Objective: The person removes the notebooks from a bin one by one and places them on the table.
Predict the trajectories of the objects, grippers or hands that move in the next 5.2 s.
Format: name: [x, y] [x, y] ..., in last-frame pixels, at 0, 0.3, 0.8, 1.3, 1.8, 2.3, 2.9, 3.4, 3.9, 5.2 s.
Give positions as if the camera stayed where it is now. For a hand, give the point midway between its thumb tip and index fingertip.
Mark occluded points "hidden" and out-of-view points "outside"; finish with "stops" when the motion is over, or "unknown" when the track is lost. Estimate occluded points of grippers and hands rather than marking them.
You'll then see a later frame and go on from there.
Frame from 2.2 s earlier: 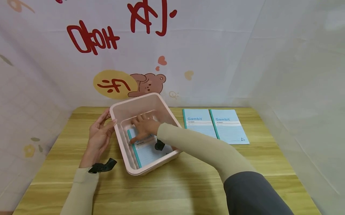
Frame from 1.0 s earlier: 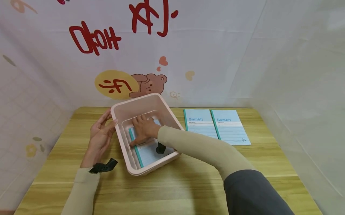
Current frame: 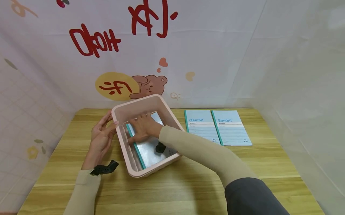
light blue Gambit notebook: [149, 140] [149, 137] [148, 131] [149, 122] [155, 111] [174, 101] [203, 106] [217, 124] [213, 142] [213, 174]
right hand: [127, 131] [126, 125] [123, 116] [126, 103] [132, 87] [154, 75] [187, 83] [201, 104] [197, 123] [191, 155]

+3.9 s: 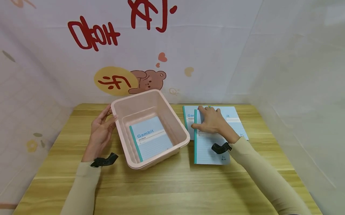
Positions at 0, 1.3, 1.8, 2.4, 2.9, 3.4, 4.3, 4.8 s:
light blue Gambit notebook: [211, 137] [210, 168] stops
right hand: [195, 118] [189, 149] [192, 139] [196, 117] [185, 105] [166, 101] [135, 116] [133, 124]

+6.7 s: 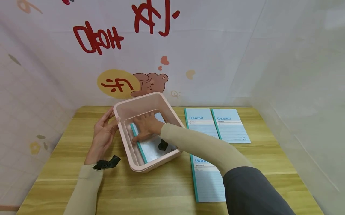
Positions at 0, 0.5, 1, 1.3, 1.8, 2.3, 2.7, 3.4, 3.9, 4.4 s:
light blue Gambit notebook: [152, 139] [151, 135] [149, 130] [147, 123] [148, 114] [165, 104] [191, 104] [225, 121] [238, 140] [245, 160]
right hand: [131, 128] [129, 124] [125, 116] [124, 110] [123, 96] [139, 82] [167, 83] [205, 103] [220, 121] [225, 140]

